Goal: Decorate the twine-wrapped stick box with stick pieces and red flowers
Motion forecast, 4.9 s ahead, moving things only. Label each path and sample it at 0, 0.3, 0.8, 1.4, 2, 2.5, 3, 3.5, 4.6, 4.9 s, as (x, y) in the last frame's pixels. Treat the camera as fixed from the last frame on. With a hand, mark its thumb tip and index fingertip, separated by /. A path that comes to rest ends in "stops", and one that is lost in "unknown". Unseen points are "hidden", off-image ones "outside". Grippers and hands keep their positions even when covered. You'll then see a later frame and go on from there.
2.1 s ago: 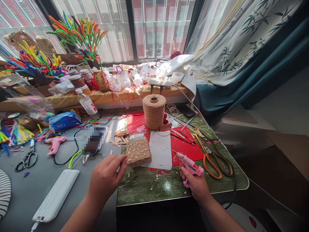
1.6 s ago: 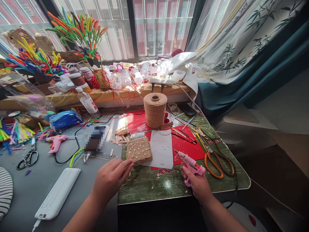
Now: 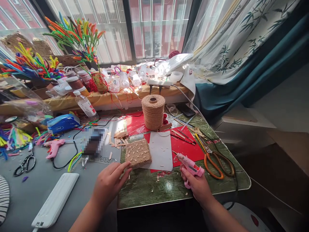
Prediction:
twine-wrapped stick box: (138, 153) (138, 153) (138, 154) (141, 151) (137, 161) (155, 165) (146, 144) (140, 141) (147, 141) (139, 142)
light pink glue gun with red label: (190, 166) (190, 166) (190, 160) (193, 153) (194, 155) stops
left hand: (127, 171)/(130, 162) (129, 171)/(131, 161) (139, 162)/(135, 142) (141, 163)/(135, 136) (119, 162)/(131, 151) (138, 184)/(135, 148) (145, 159)/(134, 135) (143, 154)/(129, 134) (145, 157)/(141, 147) (139, 155)/(124, 133)
right hand: (182, 168)/(179, 165) (182, 168)/(179, 167) (184, 163)/(182, 159) (190, 157)/(192, 157) (166, 195)/(172, 164) (159, 190)/(176, 152) (156, 161)/(166, 134) (155, 149)/(154, 144) (156, 148)/(160, 136) (157, 153)/(163, 137)

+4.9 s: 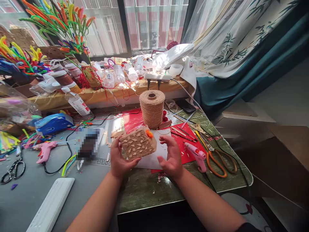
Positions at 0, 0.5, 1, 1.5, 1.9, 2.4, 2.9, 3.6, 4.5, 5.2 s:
twine-wrapped stick box: (138, 144) (138, 139) (144, 143) (143, 146) (137, 142) (142, 144) (146, 147) (143, 145) (143, 150) (146, 145)
left hand: (139, 158)/(120, 135) (123, 149)/(127, 132) (134, 155)/(133, 134) (136, 160)/(134, 140) (133, 155)/(129, 140) (138, 157)/(133, 138) (141, 160)/(132, 136) unknown
right hand: (159, 155)/(164, 137) (152, 152)/(156, 132) (153, 154)/(161, 133) (152, 161)/(160, 135) (155, 155)/(161, 141) (155, 160)/(161, 145) (155, 164)/(170, 140) (154, 161)/(165, 131) (146, 162)/(151, 138) (147, 155)/(155, 134)

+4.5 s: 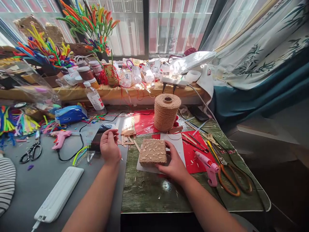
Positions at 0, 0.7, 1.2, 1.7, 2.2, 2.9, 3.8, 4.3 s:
twine-wrapped stick box: (153, 152) (157, 148) stops
light pink glue gun with red label: (207, 165) (207, 165) (207, 165) (207, 165) (207, 165) (207, 163) (195, 176) (195, 176)
left hand: (111, 131)/(113, 131) (113, 133)/(115, 130) (117, 154)/(115, 155) (122, 160)/(123, 161) (134, 151)/(134, 147) (144, 145)/(146, 143) (141, 144)/(145, 141) (140, 141)/(144, 139)
right hand: (156, 165)/(163, 141) (158, 158)/(167, 138) (169, 156)/(177, 139) (173, 155)/(179, 144) (220, 194)/(234, 192) (203, 167)/(204, 164) (193, 181)/(189, 173) (191, 178)/(189, 169)

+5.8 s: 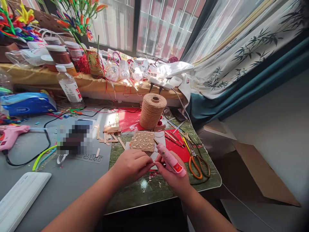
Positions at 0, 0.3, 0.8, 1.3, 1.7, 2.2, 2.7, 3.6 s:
light pink glue gun with red label: (170, 160) (170, 154) (171, 165) (168, 168) (168, 167) (182, 162) (180, 166) (174, 166)
small wooden stick piece: (154, 162) (154, 160) (147, 152) (149, 153) (149, 153) (146, 150) (148, 153) (153, 158)
left hand: (151, 164)/(151, 164) (149, 163)/(153, 162) (142, 155)/(145, 155) (142, 155)/(145, 155) (143, 155)/(145, 155) (141, 153)/(144, 153) (143, 155)/(146, 155) (147, 160)/(149, 160)
right hand: (155, 163)/(158, 162) (156, 159)/(160, 162) (163, 168)/(159, 156) (159, 172)/(156, 163) (158, 170)/(155, 161) (175, 168)/(168, 157) (171, 172)/(165, 161) (165, 170)/(159, 161)

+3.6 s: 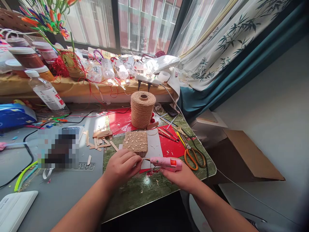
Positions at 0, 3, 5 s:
light pink glue gun with red label: (167, 164) (186, 156) hidden
left hand: (139, 161)/(141, 162) (134, 145)/(133, 148) (132, 147)/(140, 139)
right hand: (158, 170)/(152, 161) (178, 155)/(177, 155) unknown

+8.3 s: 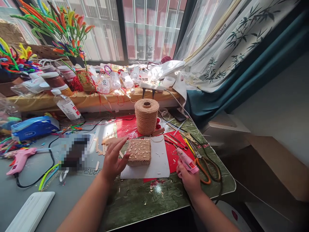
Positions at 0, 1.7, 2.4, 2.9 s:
light pink glue gun with red label: (187, 162) (190, 157) (185, 155) (185, 155)
right hand: (178, 161)/(178, 162) (184, 159)/(184, 154) (181, 159)/(181, 153) (180, 159)/(180, 151)

